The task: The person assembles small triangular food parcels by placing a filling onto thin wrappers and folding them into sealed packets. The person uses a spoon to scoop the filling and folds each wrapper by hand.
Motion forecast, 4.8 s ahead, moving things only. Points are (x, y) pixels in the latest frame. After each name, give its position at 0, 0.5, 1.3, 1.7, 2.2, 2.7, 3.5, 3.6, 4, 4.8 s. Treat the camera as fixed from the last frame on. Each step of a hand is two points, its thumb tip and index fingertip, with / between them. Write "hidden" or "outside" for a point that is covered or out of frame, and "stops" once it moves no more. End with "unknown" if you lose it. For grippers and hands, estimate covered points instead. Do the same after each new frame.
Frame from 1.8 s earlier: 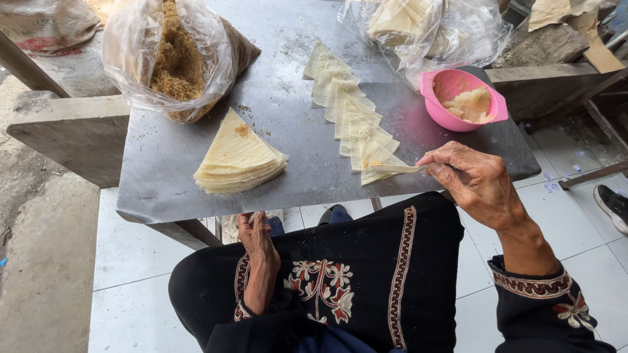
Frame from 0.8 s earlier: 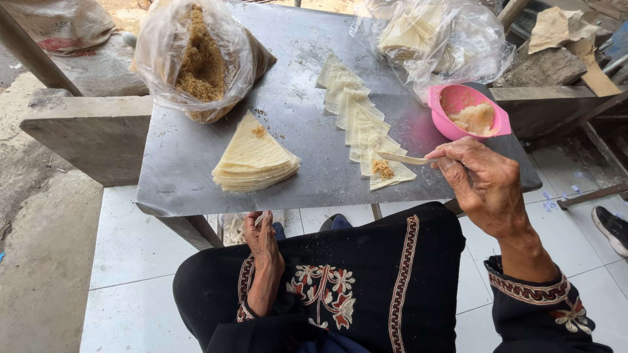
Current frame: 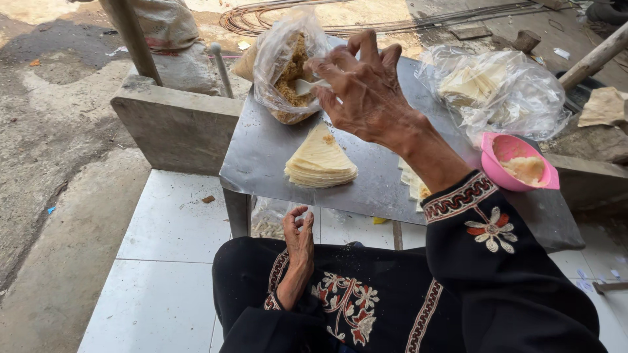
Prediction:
white plastic spoon: (312, 85) (330, 91) stops
thin triangular pastry wrapper: (422, 195) (422, 195) (422, 195) (435, 201) (434, 201) (435, 197) stops
left hand: (311, 212)/(306, 209) (415, 250)/(404, 223) (439, 230)/(435, 216) (441, 231)/(451, 213) (444, 222)/(449, 217) (430, 220)/(444, 212) (437, 219)/(441, 205) (436, 215)/(447, 206) (428, 207)/(447, 198) (433, 202)/(441, 198)
right hand: (316, 93)/(309, 66) (481, 212)/(479, 203) (471, 215)/(475, 211) (463, 212)/(462, 204) (456, 224)/(459, 210) (454, 226)/(454, 210) (454, 218)/(456, 206) (455, 217)/(456, 205) (458, 214)/(457, 202) (447, 205)/(446, 194)

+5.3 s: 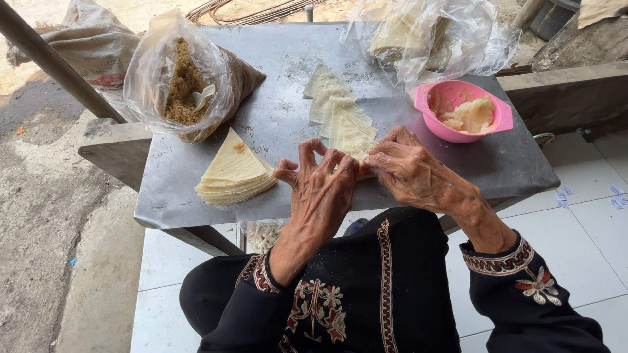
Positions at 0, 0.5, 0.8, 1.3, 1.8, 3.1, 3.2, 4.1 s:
thin triangular pastry wrapper: (362, 163) (359, 164) (360, 164) (360, 162) (362, 160) (357, 155) (357, 156) (348, 148)
left hand: (347, 177)/(352, 169) (354, 183)/(356, 177) (355, 180)/(355, 177) (352, 181)/(355, 176) (350, 175)/(356, 163) (346, 171)/(351, 160) (344, 174)/(351, 161) (324, 183)/(346, 154)
right hand: (375, 174)/(366, 162) (372, 173)/(365, 161) (371, 172)/(364, 162) (369, 169)/(367, 160) (373, 173)/(365, 161) (368, 161)/(362, 149) (368, 168)/(363, 152) (358, 156)/(353, 146)

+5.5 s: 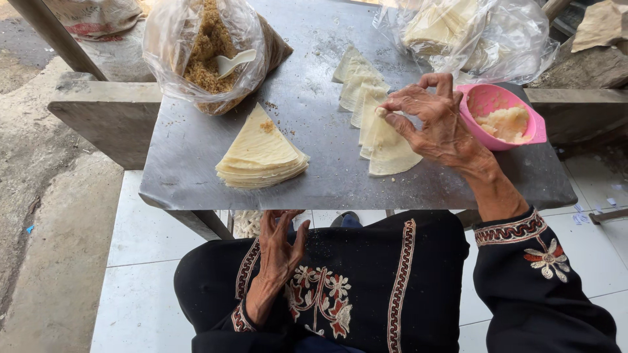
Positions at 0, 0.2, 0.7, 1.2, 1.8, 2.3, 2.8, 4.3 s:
white plastic spoon: (234, 62) (234, 62) (234, 62) (234, 62) (219, 60) (240, 49) (251, 41) (252, 38)
thin triangular pastry wrapper: (382, 113) (407, 109) hidden hidden hidden hidden hidden hidden
left hand: (308, 224)/(302, 210) (287, 218)/(277, 212) (244, 206)/(243, 201) (258, 203)/(254, 199) (259, 199)/(254, 194) (259, 198)/(254, 194) (262, 198)/(257, 194) (264, 199)/(260, 193)
right hand: (385, 119)/(382, 108) (411, 119)/(400, 105) (298, 218)/(294, 208) (298, 255)/(294, 246) (226, 63)/(241, 52) (264, 32)/(262, 30) (268, 30)/(270, 25) (275, 33)/(272, 25)

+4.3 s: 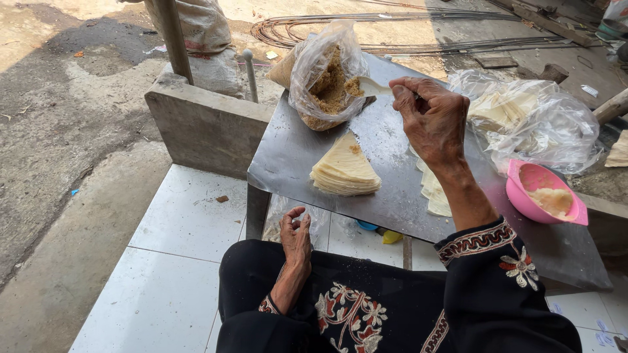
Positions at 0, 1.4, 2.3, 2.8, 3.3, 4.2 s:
white plastic spoon: (373, 87) (345, 96) (487, 199) (471, 204) (470, 202) (336, 98)
left hand: (309, 216)/(305, 211) (307, 215)/(303, 209) (366, 251)/(355, 241) (446, 228)/(430, 207) (439, 222)/(428, 205) (433, 225)/(425, 200)
right hand: (395, 88)/(393, 83) (367, 91)/(364, 88) (536, 209)/(526, 202) (515, 216)/(513, 208) (506, 228)/(508, 217) (356, 96)/(350, 75)

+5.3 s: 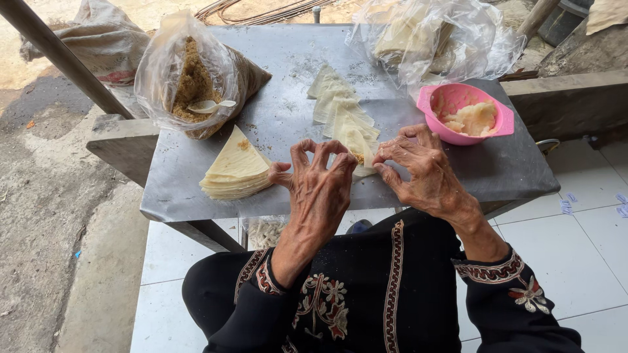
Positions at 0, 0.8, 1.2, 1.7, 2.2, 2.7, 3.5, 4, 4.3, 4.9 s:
thin triangular pastry wrapper: (362, 160) (357, 161) (353, 159) (353, 156) (352, 155) (353, 156) (353, 154) (354, 153) (355, 149) (351, 146)
left hand: (346, 171)/(353, 166) (345, 179)/(352, 171) (343, 178)/(346, 169) (341, 174)/(348, 163) (338, 162)/(343, 150) (341, 165)/(345, 158) (338, 165)/(342, 154) (338, 163)/(344, 151) (337, 162)/(344, 149) (333, 158)/(339, 149)
right hand: (378, 170)/(379, 160) (371, 185)/(368, 168) (365, 182)/(364, 167) (368, 165)/(362, 154) (359, 161)/(357, 149) (363, 168)/(357, 158) (360, 158)/(355, 148) (360, 159)/(355, 149) (362, 157)/(356, 147) (357, 150)/(353, 142)

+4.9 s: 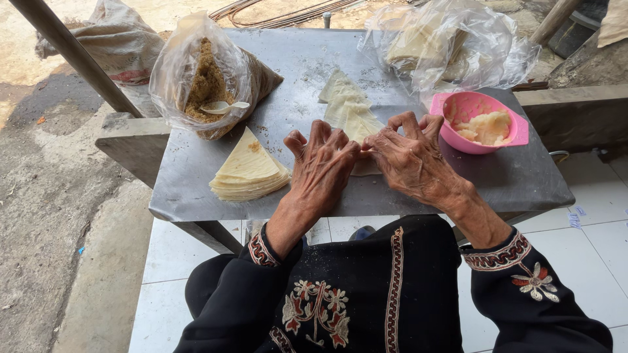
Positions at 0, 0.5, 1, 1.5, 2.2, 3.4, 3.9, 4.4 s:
white plastic spoon: (224, 107) (224, 107) (224, 107) (224, 107) (224, 107) (207, 115) (210, 110) (216, 99)
thin triangular pastry wrapper: (363, 150) (359, 147) (358, 139) (355, 130) hidden hidden hidden hidden
left hand: (347, 162)/(353, 153) (347, 165)/(353, 147) (351, 167)/(353, 113) (352, 167)/(346, 107) (353, 156)/(357, 118) (348, 165)/(353, 141) (351, 164)/(354, 134) (347, 170)/(355, 135)
right hand: (371, 154)/(368, 146) (371, 149)/(368, 143) (370, 142)/(361, 137) (368, 138)/(362, 128) (325, 264)/(320, 254) (219, 121)/(218, 98) (224, 104)/(217, 96) (233, 98)/(220, 83)

